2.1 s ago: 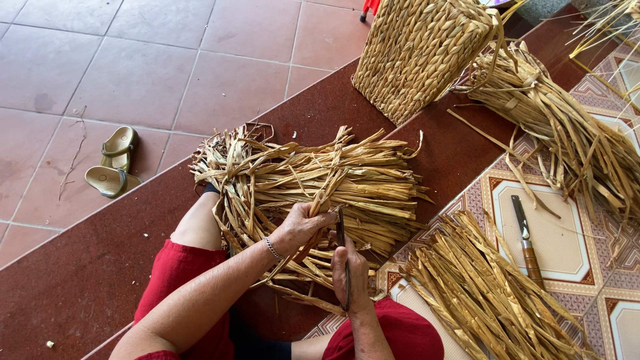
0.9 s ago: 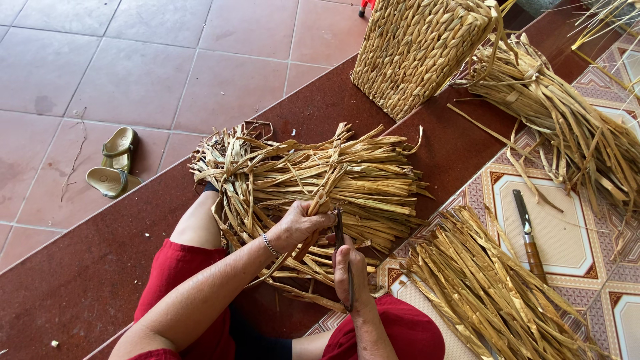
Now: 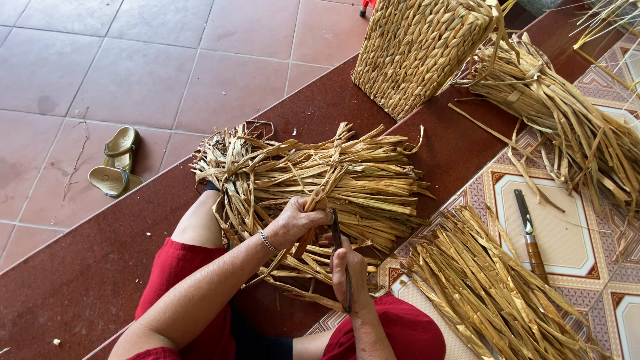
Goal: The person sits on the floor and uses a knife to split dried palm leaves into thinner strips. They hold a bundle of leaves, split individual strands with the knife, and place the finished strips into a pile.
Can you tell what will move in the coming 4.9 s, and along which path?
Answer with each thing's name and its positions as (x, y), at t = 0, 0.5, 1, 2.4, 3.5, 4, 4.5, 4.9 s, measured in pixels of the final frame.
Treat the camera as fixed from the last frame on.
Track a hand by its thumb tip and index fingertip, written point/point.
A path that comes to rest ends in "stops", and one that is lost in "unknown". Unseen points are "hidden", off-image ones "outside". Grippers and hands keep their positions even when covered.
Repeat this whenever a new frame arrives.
dark metal scissors: (339, 250) (339, 250) (376, 243) (353, 240) (365, 238) (365, 238) (359, 243) (357, 246)
handful of dried leaf strips: (304, 222) (305, 226) (309, 236) (315, 208) (307, 204) (316, 183) (319, 208) (321, 216)
left hand: (330, 217)/(328, 220) (329, 222)/(330, 224) (334, 234)/(329, 239) (344, 201)/(341, 206) (329, 192)/(331, 191) (343, 176)/(331, 178) (347, 203)/(345, 203) (350, 214)/(347, 217)
right hand: (342, 248)/(329, 236) (346, 251)/(329, 233) (401, 229)/(361, 226) (356, 232)/(342, 221) (374, 230)/(355, 221) (371, 227)/(353, 223) (361, 231)/(348, 219) (360, 234)/(346, 224)

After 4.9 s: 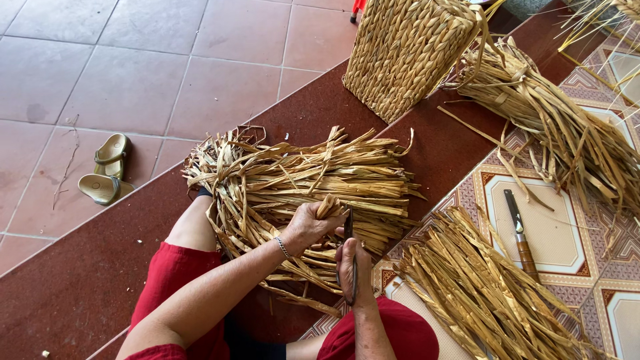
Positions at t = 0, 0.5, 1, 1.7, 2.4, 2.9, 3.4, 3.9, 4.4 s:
dark metal scissors: (349, 251) (345, 251) (381, 249) (411, 248) (349, 254) (345, 256) (342, 256) stops
handful of dried leaf strips: (313, 222) (313, 222) (309, 225) (322, 257) (305, 225) stops
left hand: (342, 219)/(339, 222) (342, 217)/(339, 221) (337, 218)/(330, 217) (358, 263)/(358, 260) (331, 217)/(331, 218) (331, 219)/(331, 224) (333, 224)/(335, 223) (330, 221)/(329, 227) (331, 226)/(332, 228)
right hand: (351, 239)/(338, 230) (348, 244)/(336, 237) (395, 238)/(371, 234) (420, 234)/(406, 227) (350, 243)/(338, 230) (349, 243)/(334, 258) (341, 246)/(334, 234) (339, 252)/(335, 234) (343, 251)/(330, 239)

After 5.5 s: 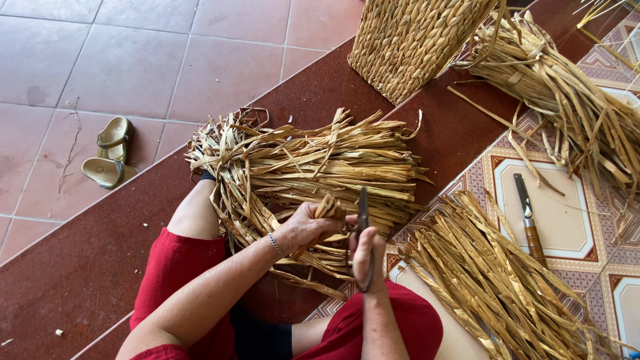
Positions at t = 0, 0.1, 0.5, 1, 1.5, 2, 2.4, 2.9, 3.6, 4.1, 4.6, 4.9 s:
dark metal scissors: (362, 236) (380, 235) (417, 231) (418, 229) (353, 238) (357, 233) (377, 206) (366, 207) (360, 219) (354, 231) stops
handful of dried leaf strips: (315, 223) (313, 217) (315, 232) (325, 216) (312, 207) (310, 210) (304, 228) (297, 224) (313, 197) (354, 186) (362, 224) (329, 245)
left hand: (340, 222)/(342, 222) (336, 215)/(338, 216) (344, 231)/(344, 228) (348, 218)/(346, 216) (336, 203)/(337, 203) (333, 203)/(334, 205) (359, 243)/(359, 227) (360, 243)/(362, 229) (371, 227)/(369, 195) (295, 203)/(278, 156) (274, 202)/(271, 175) (263, 167)/(277, 156)
right hand: (375, 232)/(348, 223) (389, 226)/(365, 217) (400, 217)/(400, 212) (413, 218)/(396, 207) (348, 223)/(339, 219) (358, 221)/(350, 221) (369, 215)/(394, 197) (370, 222)/(395, 199) (334, 179)/(347, 170) (385, 182)/(387, 185) (418, 239)/(410, 241) (384, 259)/(377, 269)

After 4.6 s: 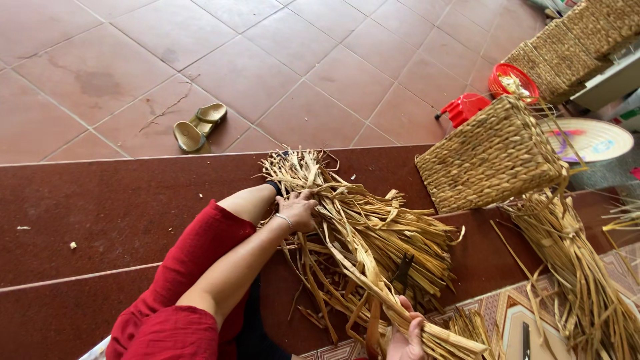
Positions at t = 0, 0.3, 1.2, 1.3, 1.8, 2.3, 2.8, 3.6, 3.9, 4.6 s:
handful of dried leaf strips: (375, 283) (351, 285) (434, 311) (472, 314) (614, 351) outside (376, 278) (347, 253) (343, 243) (309, 204)
left hand: (310, 227)/(317, 205) (318, 196)/(332, 193) (292, 183)/(296, 164) (307, 184)/(314, 168) (398, 238)/(405, 219) (300, 247)/(329, 237) (342, 226)/(349, 252) (421, 212)/(418, 220) (420, 205)/(418, 209) (351, 207)/(355, 209)
right hand: (419, 319)/(411, 317) (394, 319)/(384, 325) (502, 350)/(488, 350) outside/(530, 357) outside outside (338, 303)/(339, 302) (286, 274)/(288, 275) (271, 273)/(268, 262) (375, 291)/(392, 288)

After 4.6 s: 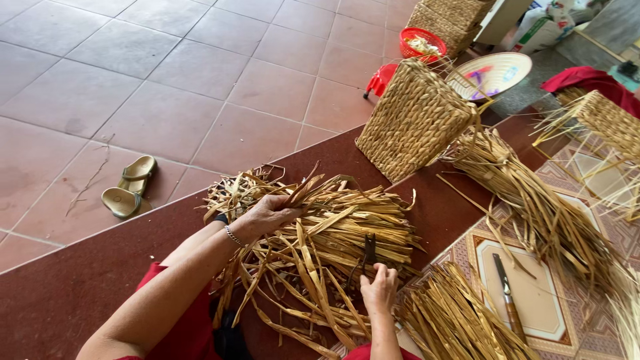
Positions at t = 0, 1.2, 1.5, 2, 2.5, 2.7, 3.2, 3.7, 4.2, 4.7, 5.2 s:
dark metal scissors: (369, 258) (339, 228) (338, 222) (337, 228) (352, 230) (339, 229) (331, 228) (335, 230) (344, 228) (343, 227) (334, 226)
handful of dried leaf strips: (258, 225) (282, 226) (283, 229) (287, 228) (283, 230) (284, 233) (284, 235) (278, 226) (274, 224) (265, 212) (270, 223)
left hand: (300, 211)/(306, 211) (309, 213)/(312, 208) (311, 216)/(312, 211) (318, 215)/(322, 210) (311, 215)/(308, 215) (313, 221)/(311, 220) (314, 225)/(308, 225) (308, 216)/(309, 214) (307, 212)/(308, 213) (293, 201)/(297, 198) (303, 219)/(309, 217)
right hand: (361, 278)/(375, 268) (337, 233)/(323, 230) (335, 234)/(321, 231) (345, 236)/(321, 234) (353, 235)/(345, 225) (328, 243)/(337, 227) (322, 242)/(323, 234) (327, 242)/(325, 232) (342, 236)/(330, 233) (353, 237)/(320, 234) (334, 237)/(310, 239)

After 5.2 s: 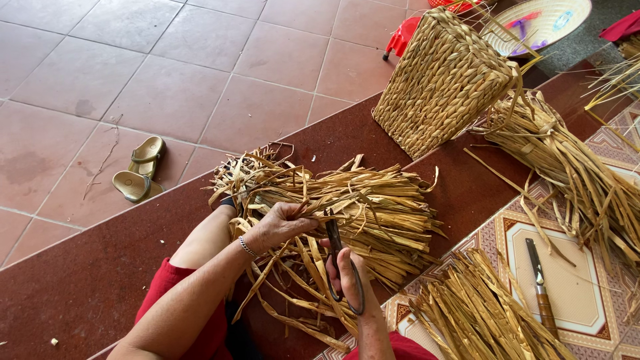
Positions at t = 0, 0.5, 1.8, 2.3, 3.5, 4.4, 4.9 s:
dark metal scissors: (339, 259) (365, 247) (405, 257) (366, 252) (347, 263) (340, 259) (327, 262)
handful of dried leaf strips: (276, 228) (272, 221) (278, 226) (283, 234) (269, 212) (275, 220) (278, 219)
left hand: (314, 223)/(321, 220) (303, 215)/(310, 213) (313, 218)/(322, 200) (317, 232)/(328, 219) (295, 193)/(295, 201) (307, 211)/(303, 207) (299, 201)/(302, 208)
right hand: (348, 250)/(323, 245) (394, 235)/(349, 229) (431, 266)/(403, 229) (377, 243)/(350, 232) (363, 256)/(328, 253) (348, 246)/(326, 248) (340, 250)/(310, 256)

